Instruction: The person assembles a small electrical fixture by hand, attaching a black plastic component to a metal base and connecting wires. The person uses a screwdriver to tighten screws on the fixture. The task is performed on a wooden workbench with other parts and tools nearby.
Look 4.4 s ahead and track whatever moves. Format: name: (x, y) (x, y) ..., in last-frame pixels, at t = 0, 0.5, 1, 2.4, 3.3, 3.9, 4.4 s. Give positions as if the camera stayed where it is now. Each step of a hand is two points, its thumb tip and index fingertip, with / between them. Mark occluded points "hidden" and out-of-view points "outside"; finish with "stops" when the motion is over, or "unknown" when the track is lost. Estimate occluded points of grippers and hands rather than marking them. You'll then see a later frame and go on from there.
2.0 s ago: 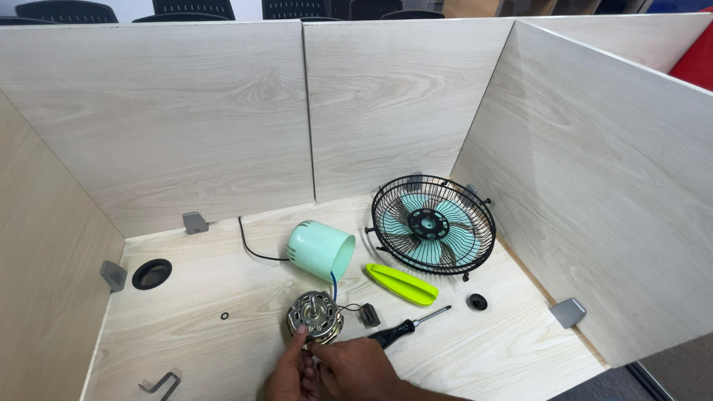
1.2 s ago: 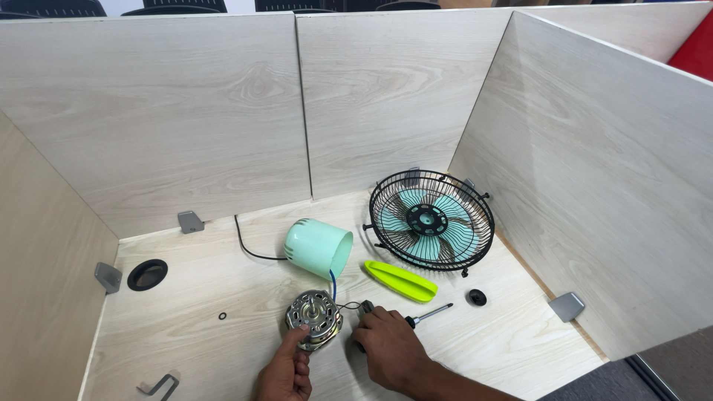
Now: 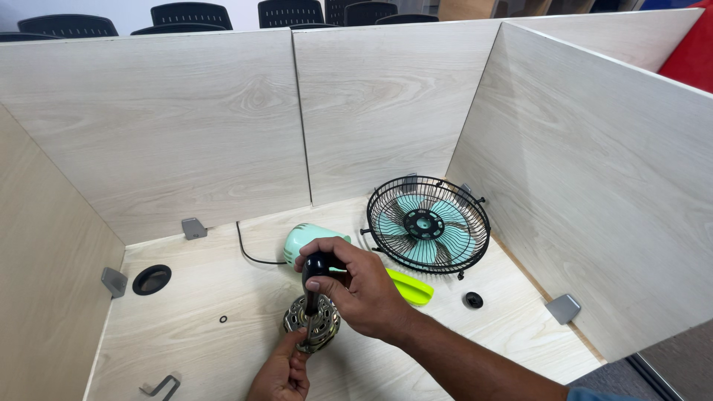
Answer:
black-handled screwdriver: (313, 292) (314, 294) (307, 299) (301, 304) (288, 313) (281, 315) (281, 326)
right hand: (309, 285)/(302, 257) (310, 285)/(305, 258) (303, 299)/(288, 273) (293, 311)/(284, 275) (282, 332)/(273, 303) (278, 338)/(265, 303) (280, 343)/(266, 313)

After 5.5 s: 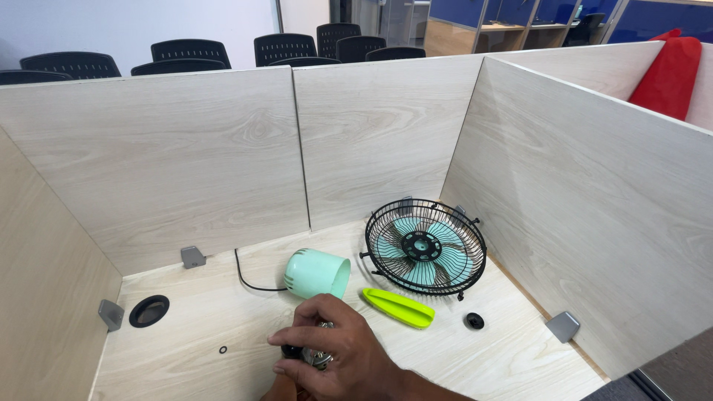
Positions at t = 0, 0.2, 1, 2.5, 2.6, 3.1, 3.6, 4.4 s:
black-handled screwdriver: (293, 352) (294, 342) (301, 335) (302, 335) (300, 338) (290, 344) (294, 348) (291, 353)
left hand: (306, 353)/(318, 363) (304, 355)/(316, 364) (306, 358)/(310, 376) (305, 357)/(314, 371) (303, 355)/(313, 369) (291, 352)/(313, 358) (291, 348)/(314, 358) (296, 347)/(317, 358)
right hand: (283, 372)/(275, 342) (299, 357)/(277, 329) (300, 337)/(286, 314) (295, 354)/(286, 323) (291, 357)/(282, 327) (289, 363)/(276, 335) (286, 367)/(272, 338) (288, 375)/(267, 343)

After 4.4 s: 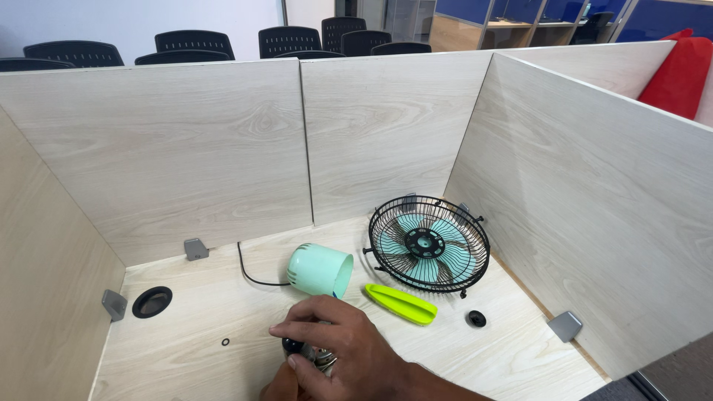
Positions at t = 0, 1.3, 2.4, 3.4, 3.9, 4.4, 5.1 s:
black-handled screwdriver: (293, 346) (300, 334) (308, 331) (326, 327) stops
left hand: (297, 340)/(318, 352) (299, 343)/(319, 356) (298, 348)/(315, 363) (297, 351)/(307, 369) (288, 351)/(307, 362) (297, 352)/(309, 353) (297, 357)/(304, 358)
right hand: (290, 368)/(270, 336) (297, 352)/(282, 320) (306, 348)/(290, 314) (318, 342)/(301, 315) (318, 348)/(302, 320) (324, 342)/(310, 312) (324, 345)/(307, 310)

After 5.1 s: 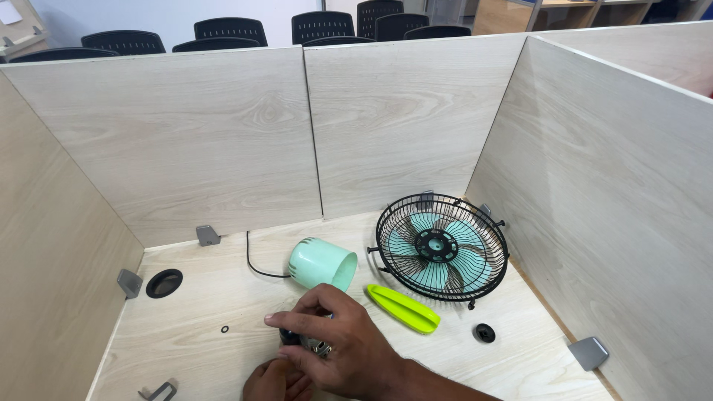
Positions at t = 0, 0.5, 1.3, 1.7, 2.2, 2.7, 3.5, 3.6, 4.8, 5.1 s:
black-handled screwdriver: (290, 338) (291, 342) (295, 333) (292, 337) (289, 330) (293, 338) (297, 343) (297, 345) (319, 331) (314, 338)
round metal fan motor: (315, 346) (315, 349) (316, 340) (318, 343) (312, 331) (313, 339) (311, 340) (307, 344) (313, 337) (317, 337)
left hand: (287, 355)/(297, 355) (284, 352)/(298, 357) (291, 348)/(303, 360) (287, 347)/(301, 359) (292, 350)/(302, 360) (299, 354)/(307, 358) (298, 351)/(303, 359) (299, 352)/(304, 360) (305, 341)/(307, 346) (303, 341)/(309, 345)
right hand: (285, 360)/(270, 320) (285, 362)/(271, 321) (288, 350)/(273, 317) (284, 355)/(270, 323) (290, 347)/(267, 314) (299, 349)/(268, 316) (274, 356)/(269, 326) (288, 349)/(265, 321) (312, 344)/(293, 312) (307, 354)/(291, 322)

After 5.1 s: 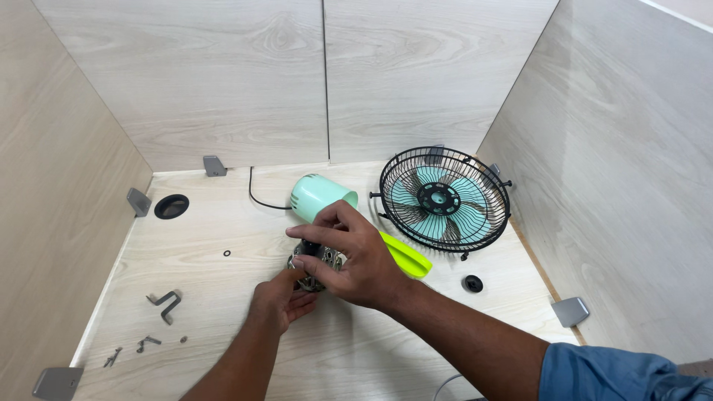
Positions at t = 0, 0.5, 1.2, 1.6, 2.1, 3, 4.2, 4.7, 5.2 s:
black-handled screwdriver: (310, 252) (304, 249) (297, 262) (304, 251) (303, 250) (282, 271) (324, 244) (325, 248) (325, 250)
right hand: (302, 265)/(289, 234) (300, 259)/(282, 231) (294, 270)/(274, 253) (297, 261)/(284, 240) (296, 263)/(283, 238) (278, 285)/(264, 260) (318, 254)/(306, 215) (314, 254)/(310, 226) (329, 260)/(301, 224)

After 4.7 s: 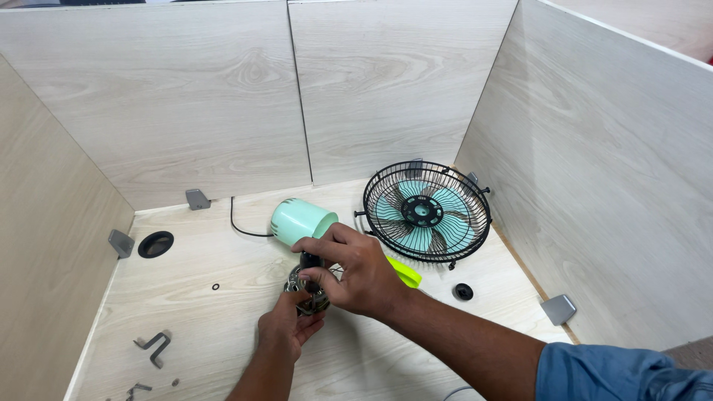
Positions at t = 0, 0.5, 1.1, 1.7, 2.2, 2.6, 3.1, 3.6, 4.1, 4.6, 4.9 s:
black-handled screwdriver: (312, 271) (312, 273) (316, 266) (311, 273) (307, 271) (311, 267) (310, 267) (318, 268) (323, 270) (381, 273) (397, 308)
left hand: (303, 291)/(307, 299) (304, 292)/(307, 301) (305, 291)/(307, 300) (305, 292)/(305, 303) (300, 287)/(308, 302) (304, 290)/(308, 301) (308, 288)/(308, 305) (306, 287)/(306, 302) (307, 288)/(306, 300) (306, 292)/(297, 303) (296, 299)/(285, 303)
right hand: (302, 277)/(296, 250) (317, 282)/(287, 248) (306, 278)/(299, 240) (309, 281)/(290, 257) (293, 284)/(298, 251) (292, 274)/(307, 244) (310, 278)/(296, 248) (318, 281)/(309, 260) (320, 281)/(317, 258) (384, 263)/(408, 233) (382, 285)/(390, 259)

